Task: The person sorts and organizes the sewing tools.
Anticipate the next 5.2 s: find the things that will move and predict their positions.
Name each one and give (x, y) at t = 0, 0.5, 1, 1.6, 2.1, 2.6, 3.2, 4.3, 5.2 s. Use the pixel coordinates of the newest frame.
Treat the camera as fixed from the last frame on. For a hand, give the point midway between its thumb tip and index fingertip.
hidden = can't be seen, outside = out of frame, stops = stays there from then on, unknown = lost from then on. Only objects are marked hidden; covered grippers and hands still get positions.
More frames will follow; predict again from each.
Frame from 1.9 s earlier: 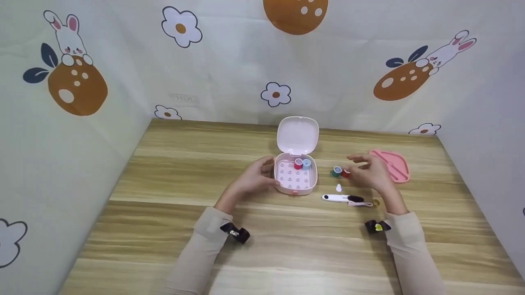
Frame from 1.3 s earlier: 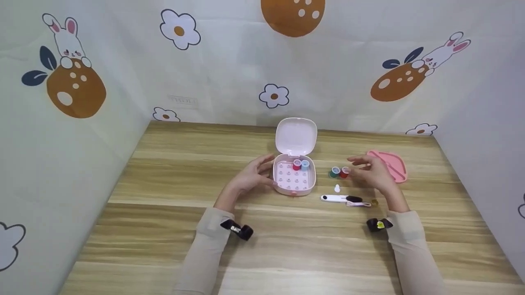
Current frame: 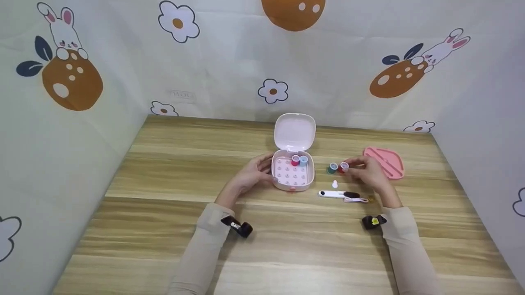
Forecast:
red thread spool: (343, 168) (344, 165) (338, 157) (323, 153) (310, 152) (297, 153) (289, 153) (287, 158) (287, 160)
right hand: (341, 170) (343, 166) (336, 159) (322, 155) (308, 153) (297, 154) (288, 155) (285, 160) (288, 160)

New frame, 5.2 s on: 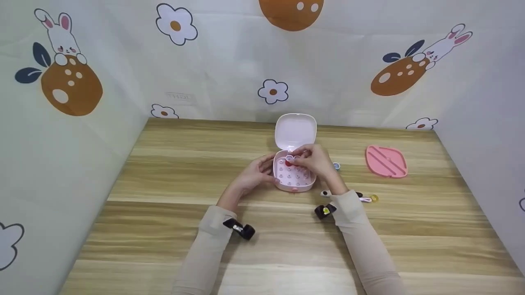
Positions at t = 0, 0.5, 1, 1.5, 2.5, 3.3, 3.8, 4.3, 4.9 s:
green thread spool: (336, 166) (336, 166) (336, 166) (336, 166) (334, 168) (334, 168) (334, 167) (334, 163) (321, 158)
right hand: (290, 161) (306, 157) (320, 158) (330, 160) (333, 167) (334, 170) (333, 168) (332, 164) (321, 158)

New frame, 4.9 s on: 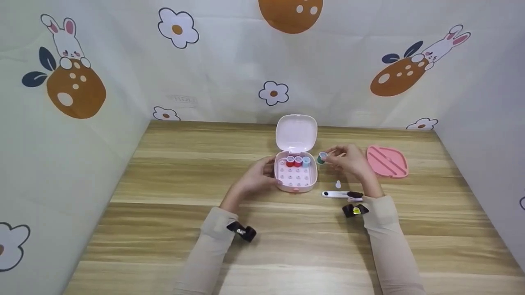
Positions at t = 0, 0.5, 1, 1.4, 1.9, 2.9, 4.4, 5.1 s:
green thread spool: (322, 158) (309, 157) (298, 156) (290, 156) (285, 156) (282, 159) stops
right hand: (322, 159) (309, 158) (296, 157) (289, 158) (283, 158) (279, 160) (298, 155) (330, 158)

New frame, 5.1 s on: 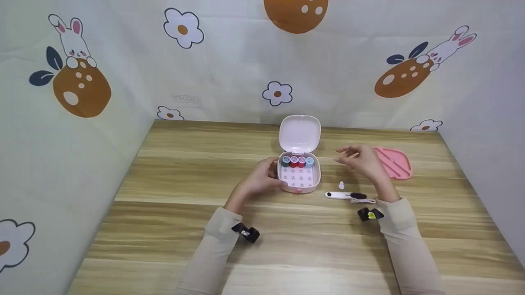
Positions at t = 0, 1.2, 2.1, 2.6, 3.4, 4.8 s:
pink divider tray: (393, 163) (388, 162) (387, 162) (386, 163) (379, 165) (340, 170)
right hand: (334, 159) (384, 164) (393, 165) (392, 165) (382, 168) (343, 173)

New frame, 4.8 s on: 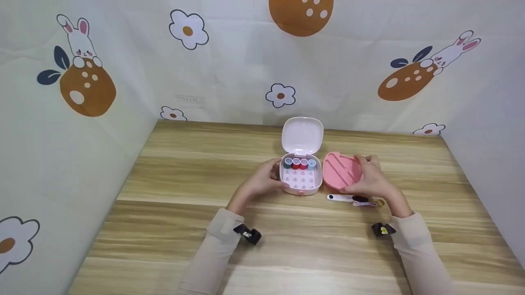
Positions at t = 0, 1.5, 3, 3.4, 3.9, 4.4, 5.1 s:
pink divider tray: (342, 172) (306, 172) (300, 172) stops
right hand: (345, 175) (310, 174) (304, 173) (303, 173) (307, 173) (313, 172) (336, 180)

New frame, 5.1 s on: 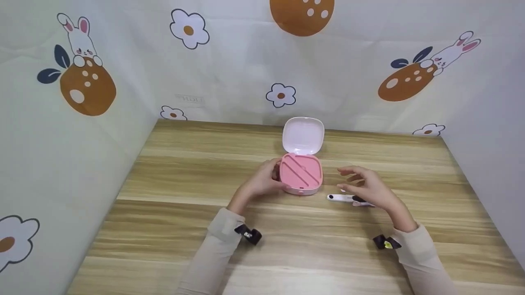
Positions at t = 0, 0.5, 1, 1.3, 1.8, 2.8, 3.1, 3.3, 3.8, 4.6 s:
small pink seam ripper: (363, 204) (363, 204) (363, 204) (364, 203) (364, 204) (362, 196) (357, 192) (353, 189) (342, 185) (321, 176)
right hand: (336, 180) (353, 194) (360, 203) (362, 207) (360, 210) (359, 200) (354, 196) (349, 193) (339, 188) (318, 180)

